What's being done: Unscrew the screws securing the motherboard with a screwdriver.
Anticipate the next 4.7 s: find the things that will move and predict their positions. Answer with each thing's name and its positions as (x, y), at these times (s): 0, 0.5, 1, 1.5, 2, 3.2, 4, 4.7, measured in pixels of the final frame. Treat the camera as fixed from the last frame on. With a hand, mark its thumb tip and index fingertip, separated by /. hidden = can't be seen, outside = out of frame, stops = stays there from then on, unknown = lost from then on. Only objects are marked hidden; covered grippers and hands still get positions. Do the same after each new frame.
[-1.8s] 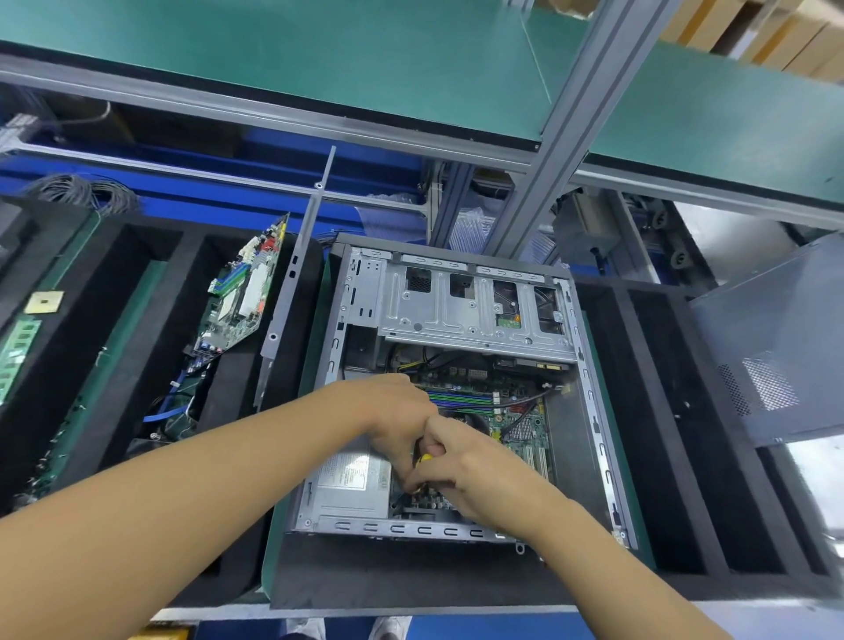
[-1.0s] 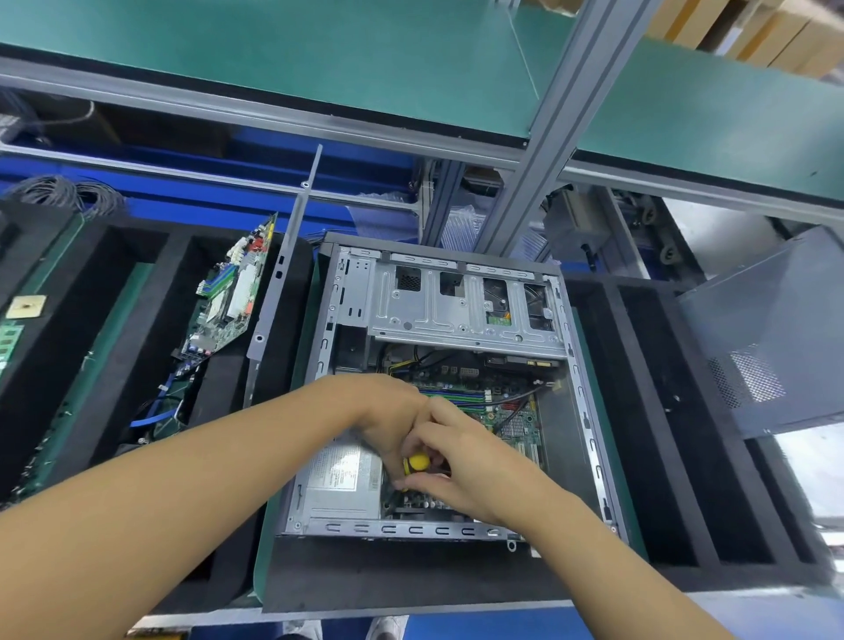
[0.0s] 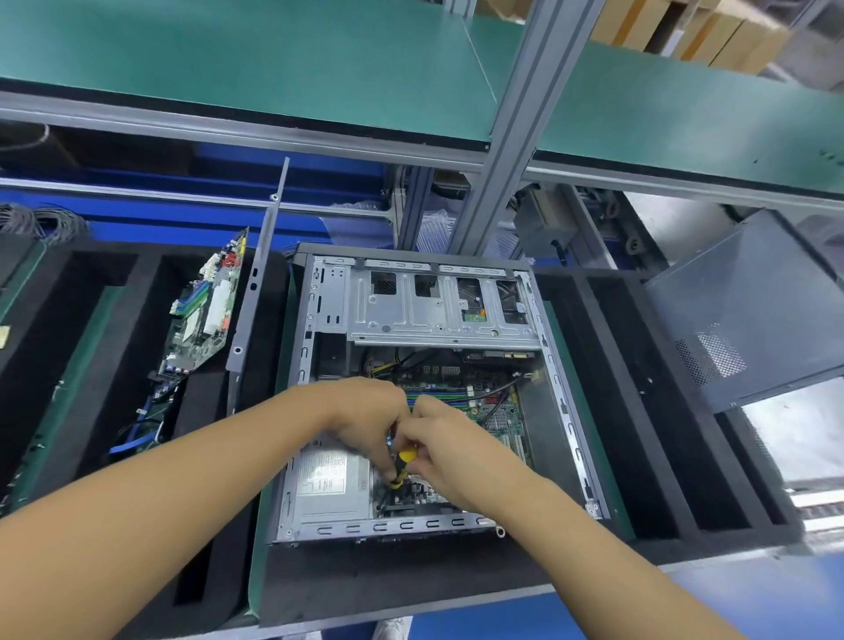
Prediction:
yellow and black screwdriver: (402, 465) (402, 464) (402, 459) (404, 459) (401, 460) (407, 456) (408, 454) (420, 452)
left hand: (398, 482)/(394, 463) (400, 484)/(399, 459) (399, 485)/(392, 457) (398, 481)/(396, 457) (397, 488)/(387, 458) (399, 484)/(404, 468) (400, 484)/(385, 454) (389, 424)/(422, 423)
right hand: (407, 452)/(396, 439) (401, 460)/(399, 444) (398, 460)/(394, 444) (405, 459)/(399, 442) (402, 458)/(393, 440) (391, 466)/(397, 446) (401, 454)/(397, 438) (412, 441)/(421, 428)

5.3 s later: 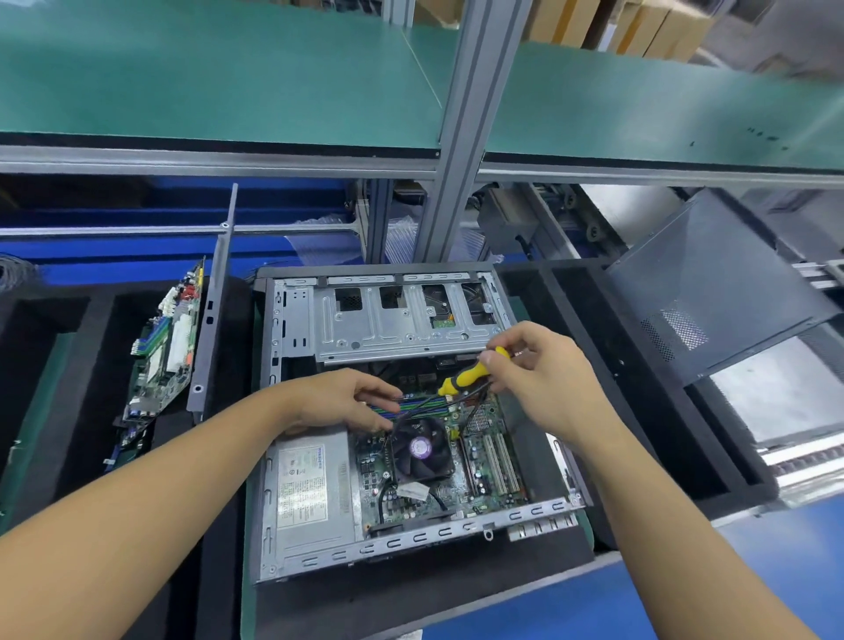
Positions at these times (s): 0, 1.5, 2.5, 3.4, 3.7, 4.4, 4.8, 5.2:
yellow and black screwdriver: (459, 381) (693, 375) (576, 354) (501, 382) stops
left hand: (378, 426)/(401, 397) (615, 424)/(621, 432) (465, 394)/(480, 410) (452, 398)/(475, 381) (462, 398)/(487, 385) (461, 395)/(480, 382) (461, 396)/(481, 383) (504, 399)/(500, 393)
right hand: (483, 355)/(491, 354) (722, 405)/(724, 401) (604, 320)/(603, 321) (506, 373)/(497, 364) (503, 377)/(497, 370) (505, 376)/(497, 370) stops

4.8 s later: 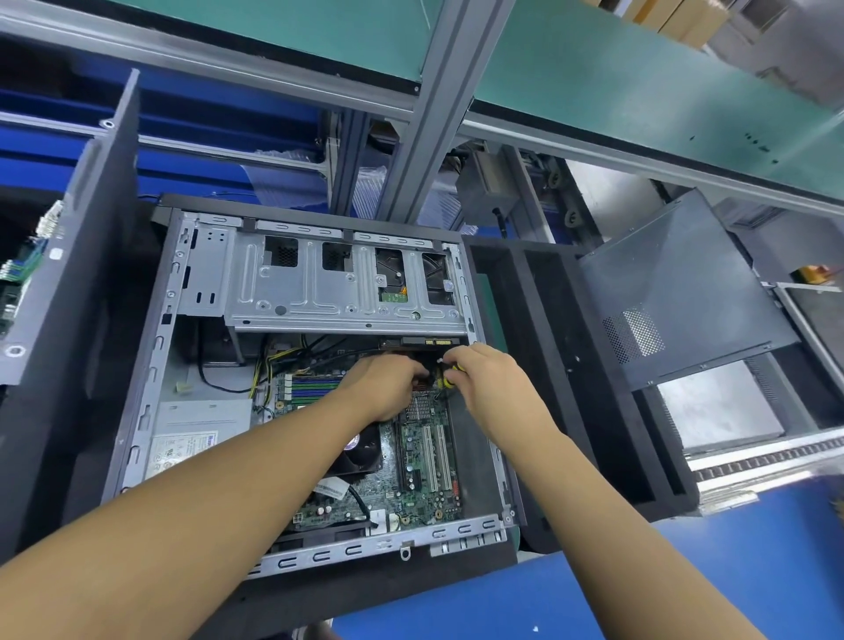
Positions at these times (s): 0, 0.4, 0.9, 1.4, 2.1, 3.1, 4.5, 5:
left hand: (406, 379)/(431, 368) (453, 390)/(449, 382) (446, 380)/(442, 376) (446, 385)/(435, 388) (449, 382)/(444, 376) (449, 384)/(436, 384) (449, 385)/(431, 389) (448, 387)/(435, 381)
right hand: (449, 367)/(446, 355) (450, 369)/(450, 352) (441, 348)/(469, 346) (438, 354)/(447, 344) (446, 337)/(466, 338) (453, 355)/(446, 348) (441, 342)/(450, 336) (435, 345)/(449, 333)

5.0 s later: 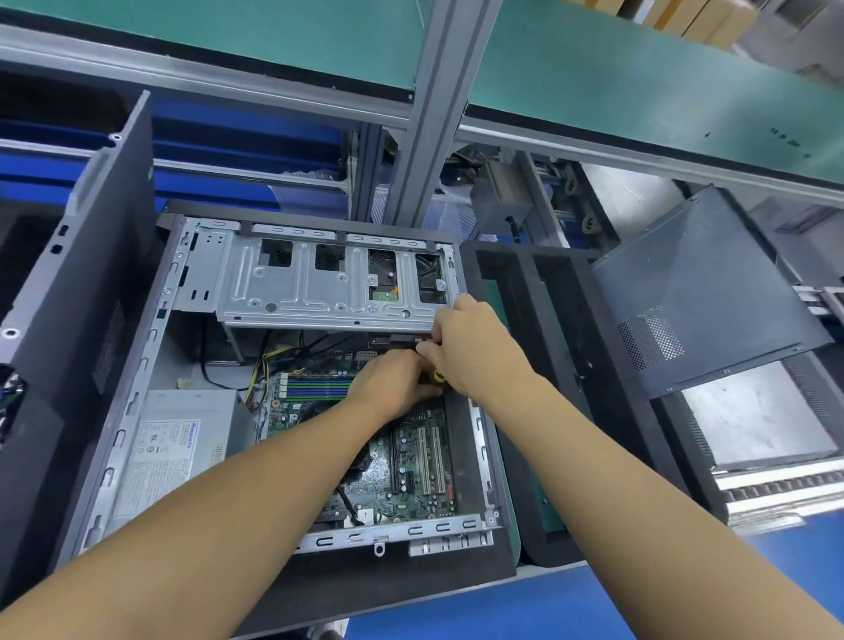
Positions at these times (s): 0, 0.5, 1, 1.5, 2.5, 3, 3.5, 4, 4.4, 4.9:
left hand: (443, 388)/(429, 381) (439, 385)/(421, 375) (438, 386)/(427, 380) (438, 387)/(426, 380) (443, 388)/(431, 378) (441, 386)/(418, 385) (414, 386)/(431, 373) (438, 387)/(435, 384) stops
right hand: (420, 342)/(437, 331) (433, 348)/(423, 343) (445, 346)/(424, 343) (448, 347)/(420, 343) (431, 337)/(444, 337) (436, 346)/(435, 340) (459, 338)/(441, 333) (445, 343)/(434, 341) stops

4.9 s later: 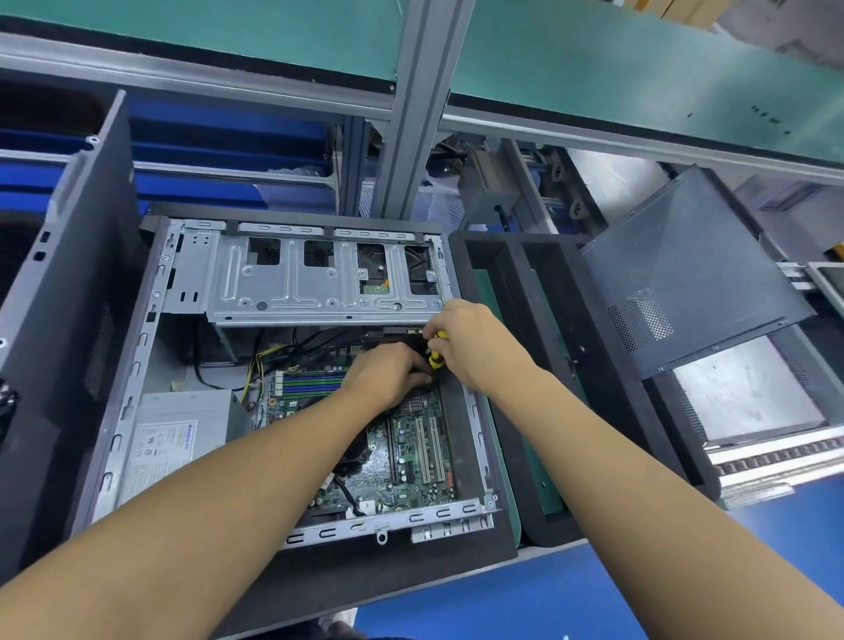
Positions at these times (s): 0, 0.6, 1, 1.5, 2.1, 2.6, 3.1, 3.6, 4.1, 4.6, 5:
yellow and black screwdriver: (437, 356) (437, 357) (444, 348) (449, 345) (482, 325) (618, 334) (637, 407) (586, 343) hidden hidden hidden
left hand: (431, 372)/(430, 369) (427, 373)/(427, 370) (426, 387)/(414, 375) (435, 385)/(420, 381) (437, 373)/(445, 375) (512, 363)/(513, 372) (560, 436)/(575, 442) (557, 360)/(576, 372) (419, 317)/(436, 331) (325, 319)/(347, 316) (70, 369)/(109, 369)
right hand: (433, 335)/(427, 335) (435, 337)/(427, 338) (443, 324)/(435, 326) (450, 321)/(442, 322) (509, 255)/(521, 294) (650, 331)/(655, 351) (665, 425)/(657, 424) (603, 372)/(598, 362) (476, 434)/(475, 443) (483, 312)/(473, 341) (159, 334)/(159, 387)

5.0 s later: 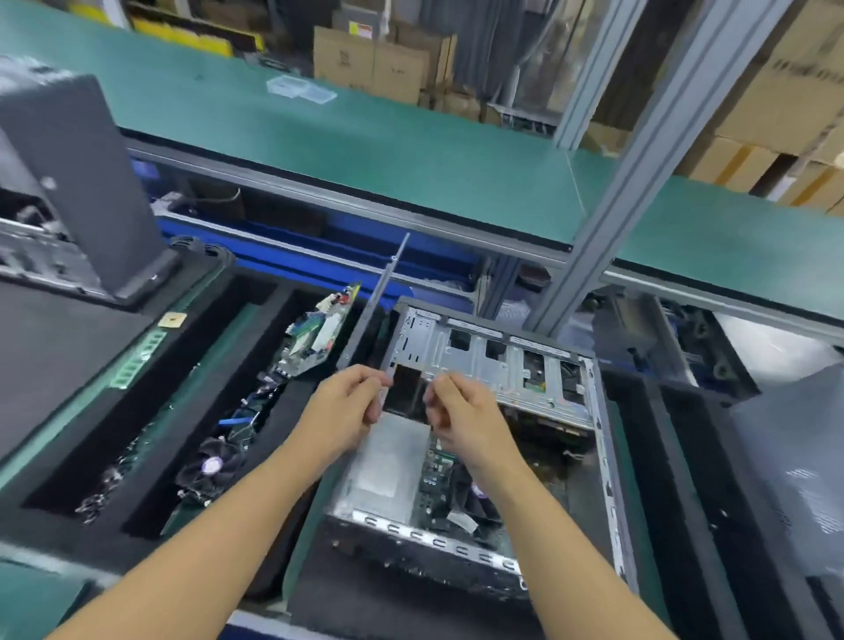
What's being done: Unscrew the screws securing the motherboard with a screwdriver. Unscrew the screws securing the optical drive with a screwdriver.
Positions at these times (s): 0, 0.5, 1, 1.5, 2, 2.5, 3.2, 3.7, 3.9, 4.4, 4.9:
long orange and black screwdriver: hidden outside outside outside outside (107, 327) (573, 240) (532, 278) (507, 296) (487, 312) (483, 312)
left hand: (373, 380)/(392, 387) outside/(4, 581) outside outside outside outside (489, 271)/(504, 264) (478, 346)/(485, 339) (443, 395)/(440, 408) (442, 444)/(444, 418) (438, 456)/(445, 429)
right hand: (436, 373)/(428, 403) (29, 522)/(13, 559) outside outside outside (64, 349)/(49, 327) (586, 185)/(600, 202) (528, 252)/(542, 253) (496, 278)/(512, 278) (476, 295)/(493, 290) (471, 295)/(484, 291)

